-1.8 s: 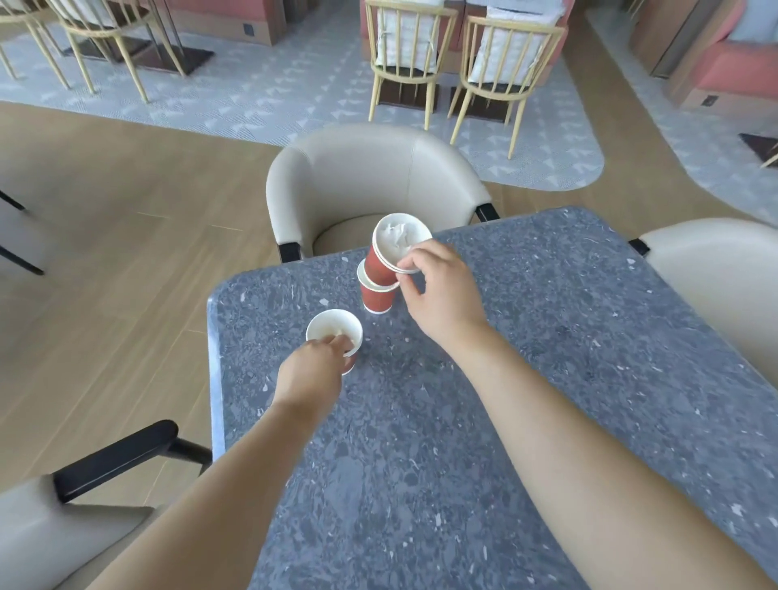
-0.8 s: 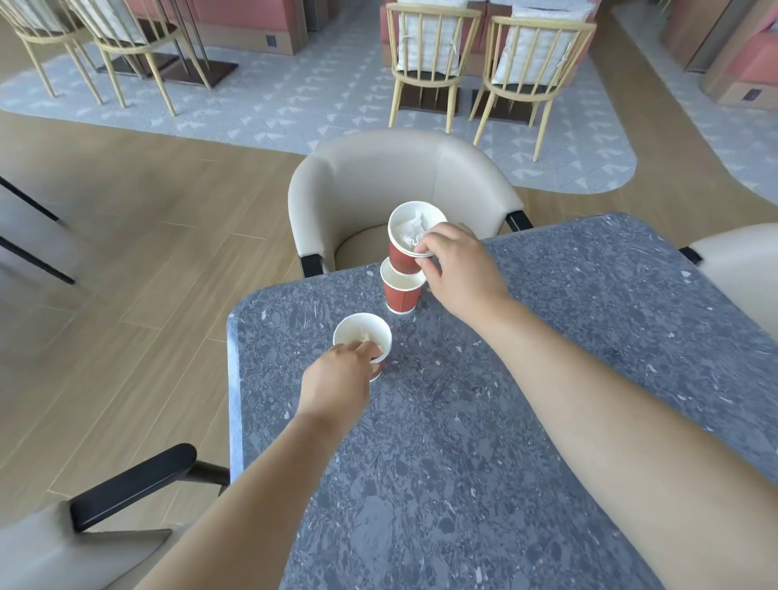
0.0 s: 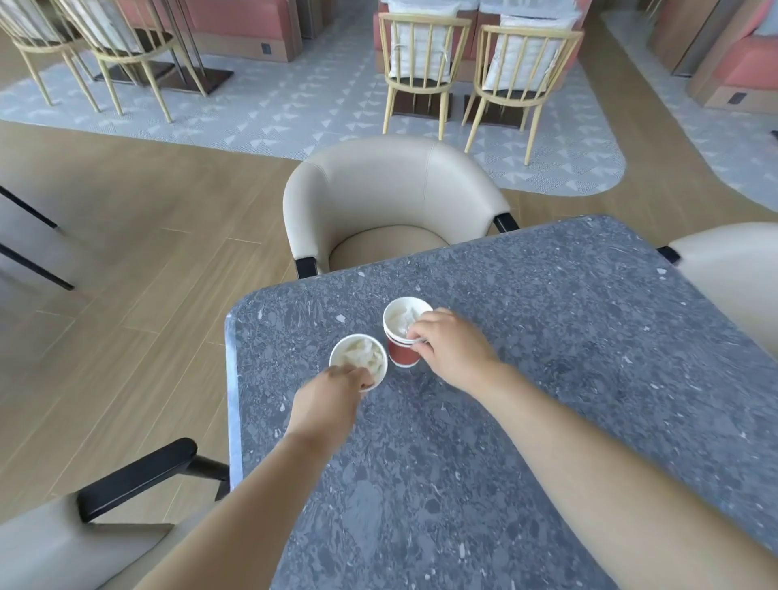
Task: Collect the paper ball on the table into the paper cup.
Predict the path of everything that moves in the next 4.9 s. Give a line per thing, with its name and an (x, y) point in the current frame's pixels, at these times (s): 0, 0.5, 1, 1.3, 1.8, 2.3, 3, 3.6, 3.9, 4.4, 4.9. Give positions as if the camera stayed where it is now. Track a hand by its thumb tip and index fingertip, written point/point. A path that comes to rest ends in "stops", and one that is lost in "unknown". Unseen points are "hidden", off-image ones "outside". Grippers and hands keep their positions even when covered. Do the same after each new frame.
stack of red paper cups: (359, 362) (400, 500) (409, 571) (408, 557) (410, 550) (410, 550) (410, 550) (410, 550) (410, 550) (420, 565) outside
stack of red paper cups: (406, 326) (454, 461) (467, 514) (469, 515) (469, 515) (486, 504) (475, 497) (512, 562) (506, 585) (511, 585) outside
large crumpled paper ball: hidden hidden (486, 579) (486, 579) (486, 579) (486, 579) outside (528, 565) hidden hidden hidden
left hand: (348, 386)/(366, 377) (385, 514)/(413, 483) (399, 568)/(415, 535) (395, 574)/(407, 547) outside/(485, 543) (481, 538)/(498, 506) (474, 506)/(485, 477) (492, 528)/(507, 515) (467, 549)/(487, 518) outside/(435, 546) outside
right hand: (417, 337)/(411, 336) (477, 499)/(460, 497) (489, 528)/(469, 501) (520, 565)/(507, 537) outside outside outside/(478, 574) (556, 572)/(532, 546) outside/(499, 544) outside outside

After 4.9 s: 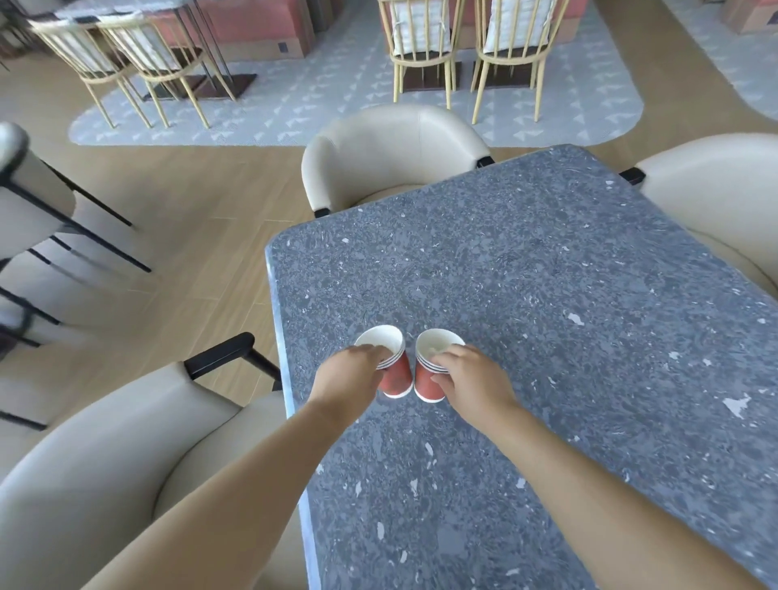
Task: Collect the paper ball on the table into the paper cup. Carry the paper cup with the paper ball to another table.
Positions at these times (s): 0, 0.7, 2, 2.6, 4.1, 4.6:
stack of red paper cups: (387, 359) (225, 513) hidden hidden hidden hidden
stack of red paper cups: (435, 362) (315, 490) hidden hidden hidden hidden
left hand: (379, 364)/(385, 356) (222, 514)/(242, 484) unknown
right hand: (435, 371)/(427, 355) (314, 515)/(301, 489) unknown

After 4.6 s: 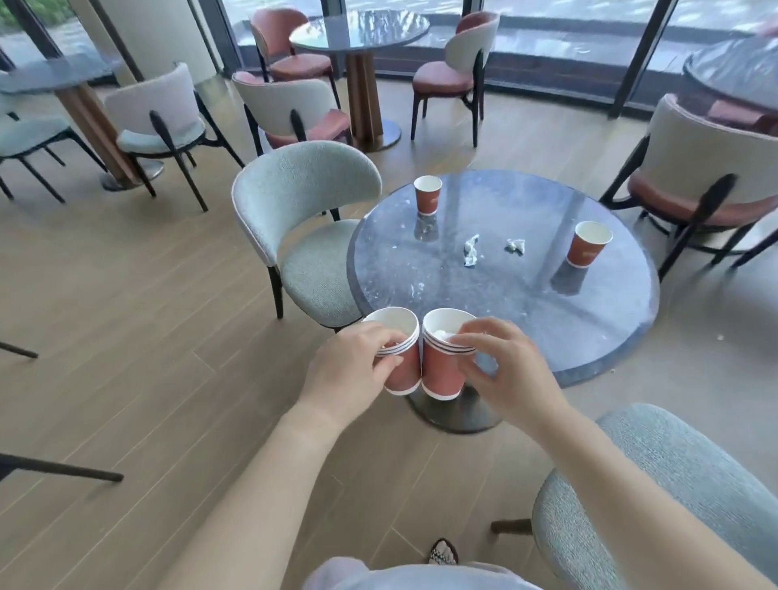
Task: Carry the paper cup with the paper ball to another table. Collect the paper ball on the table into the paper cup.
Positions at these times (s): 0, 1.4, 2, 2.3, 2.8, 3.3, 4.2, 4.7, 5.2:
stack of red paper cups: (396, 349) (452, 232) (447, 241) (447, 241) (447, 241) (447, 241) (447, 241) (454, 238) (450, 219)
stack of red paper cups: (446, 352) (480, 250) (477, 249) (477, 249) (477, 249) (477, 249) (478, 247) (478, 246) (467, 224)
long twisted paper wad: (470, 249) (470, 249) (470, 249) (470, 249) (470, 249) (480, 238) (443, 212) (443, 228) hidden
small crumpled paper ball: (515, 246) (515, 246) (515, 246) (515, 246) (515, 246) (508, 248) (457, 228) (468, 250) hidden
left hand: (398, 356)/(404, 338) (439, 230)/(448, 232) (462, 220)/(459, 221) (477, 209)/(479, 209) (472, 237)/(485, 238) (473, 232)/(473, 231) (445, 218)/(451, 216) (449, 237)/(453, 233) (442, 207)/(447, 210)
right hand: (461, 361)/(446, 343) (470, 257)/(471, 255) (473, 236)/(478, 236) (497, 229)/(501, 228) (507, 245)/(509, 237) (504, 242)/(503, 240) (452, 225)/(455, 218) (457, 246)/(461, 240) (462, 219)/(458, 211)

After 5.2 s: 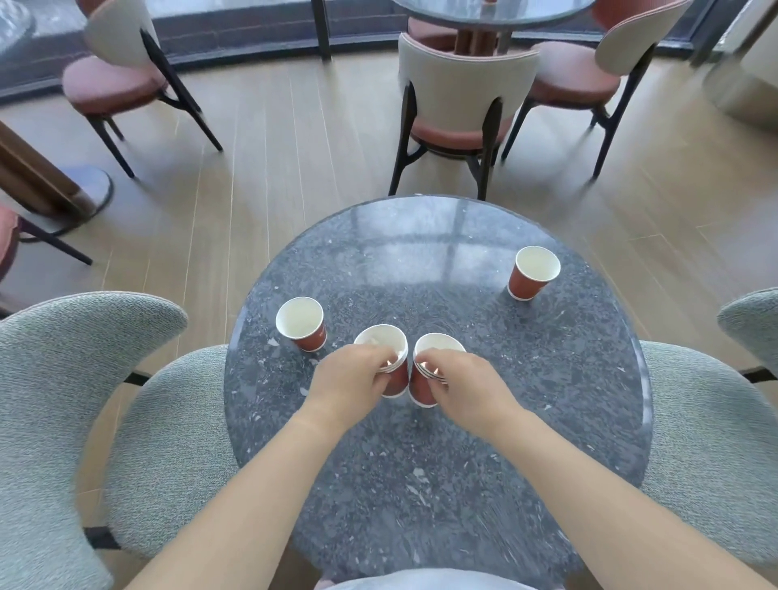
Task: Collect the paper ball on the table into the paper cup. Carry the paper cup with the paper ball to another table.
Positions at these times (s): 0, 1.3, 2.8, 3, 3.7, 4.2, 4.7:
stack of red paper cups: (385, 356) (397, 319) (478, 309) (481, 309) (506, 301) (557, 383) outside
stack of red paper cups: (434, 367) (459, 335) (559, 239) (546, 257) (573, 278) (637, 405) outside
red paper cup: (303, 324) (399, 349) hidden hidden hidden hidden hidden
red paper cup: (532, 273) (532, 273) (532, 273) (532, 273) (571, 300) hidden hidden
left hand: (385, 368)/(390, 363) (387, 334)/(401, 328) (489, 312)/(490, 304) (494, 313)/(492, 304) (522, 305)/(526, 292) (563, 403)/(589, 389) outside
right hand: (434, 375)/(415, 362) (473, 347)/(453, 325) (587, 254)/(568, 244) (573, 269)/(556, 263) (597, 281)/(581, 266) (666, 439)/(660, 408) outside

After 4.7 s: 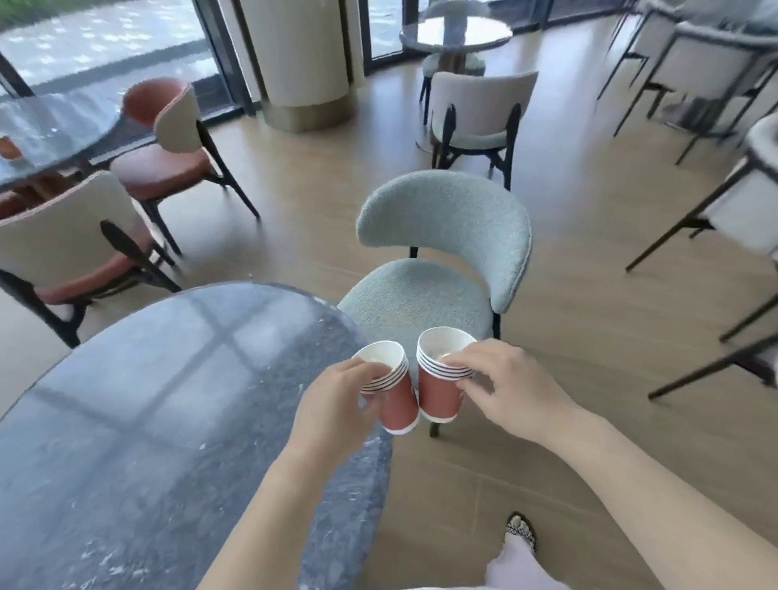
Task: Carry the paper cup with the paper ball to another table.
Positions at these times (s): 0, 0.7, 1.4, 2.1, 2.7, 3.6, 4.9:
stack of red paper cups: (389, 386) (726, 310) (665, 170) (586, 110) (521, 94) (382, 103) (233, 204)
stack of red paper cups: (444, 372) outside (699, 170) (605, 104) (524, 81) (374, 92) (227, 192)
left hand: (381, 393)/(390, 373) (713, 313)/(728, 302) (659, 170)/(670, 163) (582, 113)/(589, 102) (516, 90)/(518, 85) (375, 98)/(373, 98) (233, 196)/(228, 200)
right hand: (459, 383)/(440, 361) outside (707, 179)/(695, 169) (611, 107)/(600, 103) (530, 84)/(520, 83) (381, 92)/(377, 94) (229, 184)/(226, 187)

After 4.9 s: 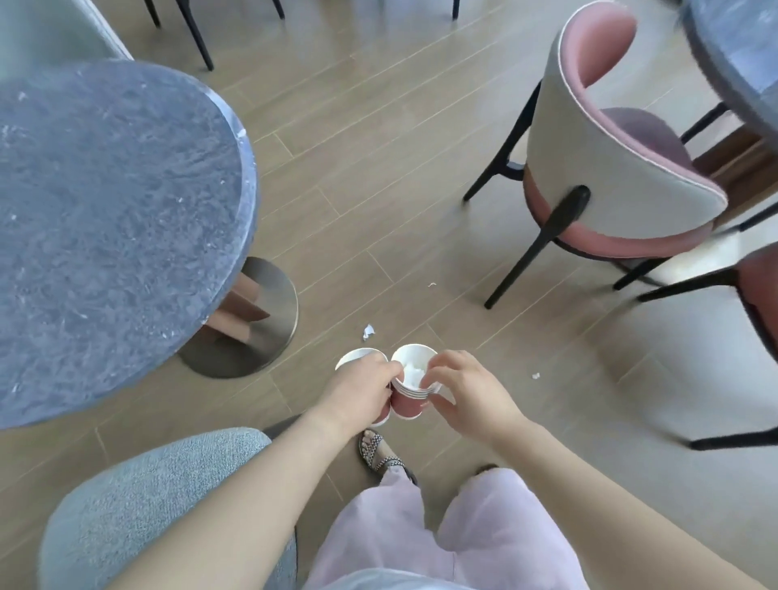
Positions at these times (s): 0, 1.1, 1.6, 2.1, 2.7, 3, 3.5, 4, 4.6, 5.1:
stack of red paper cups: (363, 375) (353, 334) (352, 343) (343, 348) (341, 353) (351, 344) (381, 320) (410, 308) stops
stack of red paper cups: (412, 378) (361, 321) (357, 329) (350, 334) (349, 341) (361, 332) (392, 309) (420, 297) (421, 303) (423, 309)
small white paper scrap: (388, 368) (388, 368) (388, 368) (365, 335) hidden hidden hidden hidden hidden hidden
crumpled white paper scrap: (368, 331) (368, 331) (368, 331) (368, 331) (376, 342) (376, 310) (390, 307) hidden hidden hidden
thin white paper scrap: (432, 285) (432, 285) (432, 285) (432, 285) (432, 285) (432, 285) (432, 285) (432, 285) (431, 291) (429, 305)
left hand: (388, 384)/(399, 372) (351, 331)/(355, 327) (348, 338)/(351, 334) (340, 343)/(344, 340) (338, 350)/(343, 346) (349, 339)/(353, 336) (379, 316)/(384, 313) (409, 302)/(414, 301) (411, 305)/(413, 305) (414, 310)/(416, 310)
right hand: (431, 392)/(425, 382) (387, 344)/(383, 343) (385, 366)/(381, 359) (369, 334)/(370, 333) (375, 343)/(373, 344) (372, 314)/(372, 313) (404, 294)/(403, 290) (442, 291)/(443, 286) (432, 289)/(434, 289) (427, 307)/(427, 305)

